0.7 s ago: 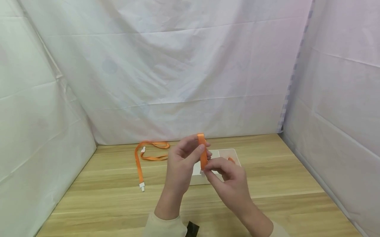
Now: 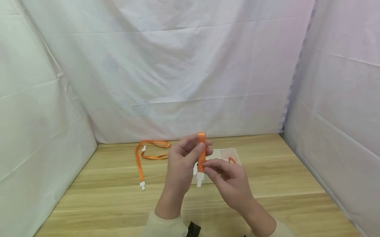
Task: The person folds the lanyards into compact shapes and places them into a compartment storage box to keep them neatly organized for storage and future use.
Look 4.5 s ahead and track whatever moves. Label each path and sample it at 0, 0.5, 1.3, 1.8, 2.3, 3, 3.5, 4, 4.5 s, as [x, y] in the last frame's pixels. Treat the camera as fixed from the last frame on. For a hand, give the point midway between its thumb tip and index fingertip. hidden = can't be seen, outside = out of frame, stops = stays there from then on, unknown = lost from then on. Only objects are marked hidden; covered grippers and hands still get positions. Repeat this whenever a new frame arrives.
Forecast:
orange lanyard with white clip: [201, 157] [205, 155] [206, 162] [212, 159] [212, 161] [214, 161] [216, 162] [218, 156] hidden
left hand: [206, 142] [212, 145] [205, 148] [212, 157] [211, 164] [211, 160] [213, 160] [204, 156] unknown
right hand: [204, 171] [202, 173] [207, 177] [212, 165] [210, 159] [213, 162] [214, 163] [216, 156] unknown

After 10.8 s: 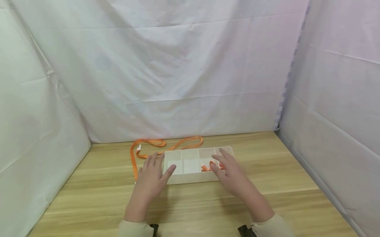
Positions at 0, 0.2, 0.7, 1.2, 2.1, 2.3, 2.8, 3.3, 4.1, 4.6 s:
orange lanyard with white clip: [137, 144] [137, 144] [137, 144] [136, 144] [137, 146] [137, 146] [136, 150] [136, 152] [141, 155] hidden
left hand: [169, 160] [162, 162] [148, 171] [143, 179] [137, 182] [137, 180] [149, 180] [151, 178] [148, 164] unknown
right hand: [212, 163] [199, 170] [185, 176] [185, 178] [178, 186] [168, 192] [151, 182] [149, 187] [151, 182] unknown

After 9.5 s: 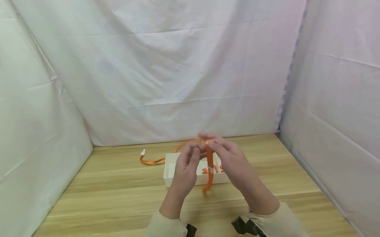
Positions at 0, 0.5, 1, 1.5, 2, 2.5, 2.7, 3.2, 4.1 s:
orange lanyard with white clip: [210, 164] [210, 166] [207, 163] [208, 156] [209, 151] [210, 145] [211, 145] [212, 142] hidden
left hand: [205, 149] [212, 159] [212, 161] [213, 164] [215, 167] [212, 166] [216, 172] [214, 173] unknown
right hand: [205, 148] [197, 147] [197, 143] [198, 136] [199, 129] [200, 122] [202, 119] [205, 114] unknown

